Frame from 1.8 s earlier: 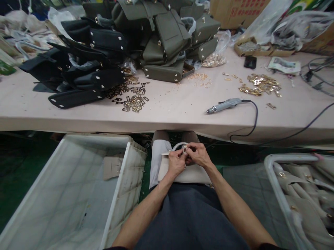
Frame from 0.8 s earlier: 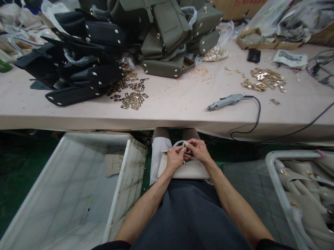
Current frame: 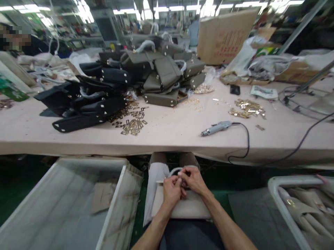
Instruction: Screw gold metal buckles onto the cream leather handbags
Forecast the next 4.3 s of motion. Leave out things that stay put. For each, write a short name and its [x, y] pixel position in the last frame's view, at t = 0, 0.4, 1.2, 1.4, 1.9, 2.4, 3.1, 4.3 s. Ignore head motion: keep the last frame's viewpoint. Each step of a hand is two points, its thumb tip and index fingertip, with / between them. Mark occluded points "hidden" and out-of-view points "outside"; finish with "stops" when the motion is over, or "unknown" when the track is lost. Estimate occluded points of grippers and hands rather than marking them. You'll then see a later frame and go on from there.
cream leather handbag: [182, 201] [180, 196] [181, 193] [180, 193] [180, 194] [181, 194] [181, 195] [178, 196]
right hand: [179, 173]/[181, 177] [178, 169]/[181, 175] [177, 173]/[181, 174] [178, 169]/[182, 175] [178, 167]/[182, 174] [178, 170]/[182, 174] [178, 168]/[183, 174] [209, 123]/[225, 124]

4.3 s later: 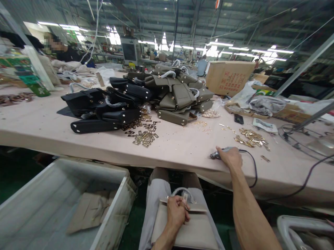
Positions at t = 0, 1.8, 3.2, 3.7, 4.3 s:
cream leather handbag: [185, 224] [177, 226] [188, 223] stops
slotted metal backing plate: hidden [146, 146] [188, 195] stops
left hand: [188, 196]/[188, 207] [187, 198]/[187, 206] [189, 200]/[192, 196] stops
right hand: [219, 148]/[233, 151] [148, 150]/[149, 152] [190, 194]/[187, 191] stops

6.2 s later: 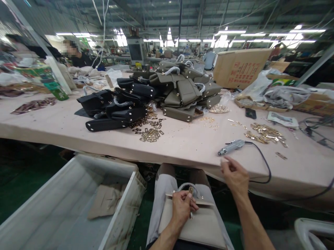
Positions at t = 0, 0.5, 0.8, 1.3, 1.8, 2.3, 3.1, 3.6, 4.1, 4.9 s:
cream leather handbag: [191, 219] [190, 220] [190, 220] [188, 216] [187, 212] [187, 211] [188, 213] [187, 214] [189, 215] [192, 218]
grey electric screwdriver: [232, 147] [230, 146] [229, 145] [214, 130] [208, 129] [208, 129] [208, 130] [208, 130] [224, 147] [218, 180]
right hand: [222, 162]/[224, 158] [226, 143]/[235, 143] [223, 139]/[226, 138] [214, 123]/[214, 125] [208, 123]/[209, 124] [208, 122]/[208, 125] [208, 124]/[209, 126] [208, 124]/[209, 126] [222, 137]/[222, 141] [210, 170]/[212, 173]

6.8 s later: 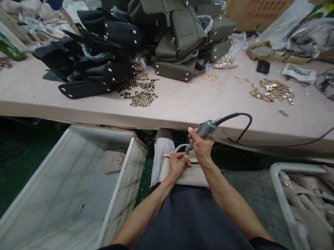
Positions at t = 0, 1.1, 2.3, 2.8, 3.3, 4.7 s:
grey electric screwdriver: [202, 134] [208, 136] [241, 143] [246, 134] [222, 100] [186, 93]
left hand: [189, 155]/[191, 161] [189, 151]/[190, 157] [192, 155]/[193, 153] [192, 154]/[193, 155] [189, 152]/[189, 158] unknown
right hand: [191, 128]/[193, 133] [196, 127]/[198, 132] [223, 132]/[226, 137] [232, 125]/[233, 129] [221, 89]/[221, 93] [184, 84]/[186, 88]

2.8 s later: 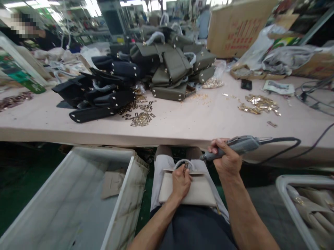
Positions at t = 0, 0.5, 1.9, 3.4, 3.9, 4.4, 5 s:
cream leather handbag: [186, 188] [183, 188] hidden [177, 186] [178, 188] [177, 187] [184, 187]
grey electric screwdriver: [232, 148] [211, 117] [180, 112] [180, 112] [180, 112] [195, 125] [222, 150]
right hand: [218, 140]/[221, 144] [208, 108]/[209, 111] [178, 105]/[180, 108] [180, 105]/[181, 108] [181, 105]/[181, 109] unknown

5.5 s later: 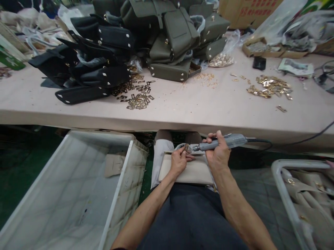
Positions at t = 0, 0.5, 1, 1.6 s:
grey electric screwdriver: [220, 143] [216, 145] [213, 144] [197, 144]
right hand: [219, 131]/[217, 137] [213, 134]/[212, 138] [209, 134]/[208, 138] [182, 143]/[187, 145]

